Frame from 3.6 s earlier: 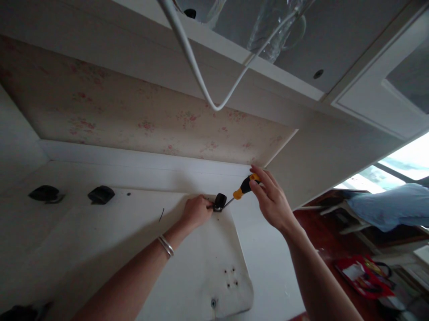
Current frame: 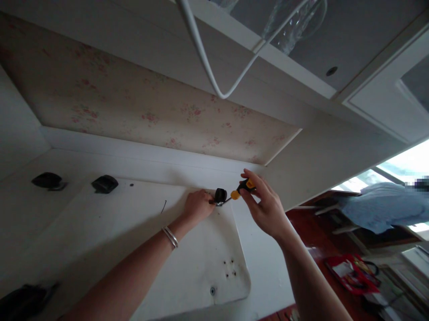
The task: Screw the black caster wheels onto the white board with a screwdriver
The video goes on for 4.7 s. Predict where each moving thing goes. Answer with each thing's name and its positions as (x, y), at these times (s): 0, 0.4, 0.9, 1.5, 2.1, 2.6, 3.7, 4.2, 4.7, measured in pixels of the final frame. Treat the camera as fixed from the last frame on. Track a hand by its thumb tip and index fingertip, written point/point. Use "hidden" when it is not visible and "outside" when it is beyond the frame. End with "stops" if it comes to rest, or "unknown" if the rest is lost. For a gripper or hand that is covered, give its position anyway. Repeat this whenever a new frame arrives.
right hand: (242, 190)/(241, 172) (241, 191)/(240, 172) (241, 191)/(243, 170) (240, 193)/(240, 174) (240, 193)/(242, 174) (239, 191)/(246, 178) stops

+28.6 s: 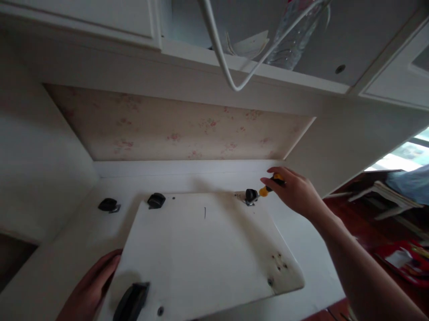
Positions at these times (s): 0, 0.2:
left hand: (114, 267)/(125, 254) (113, 248)/(117, 245)

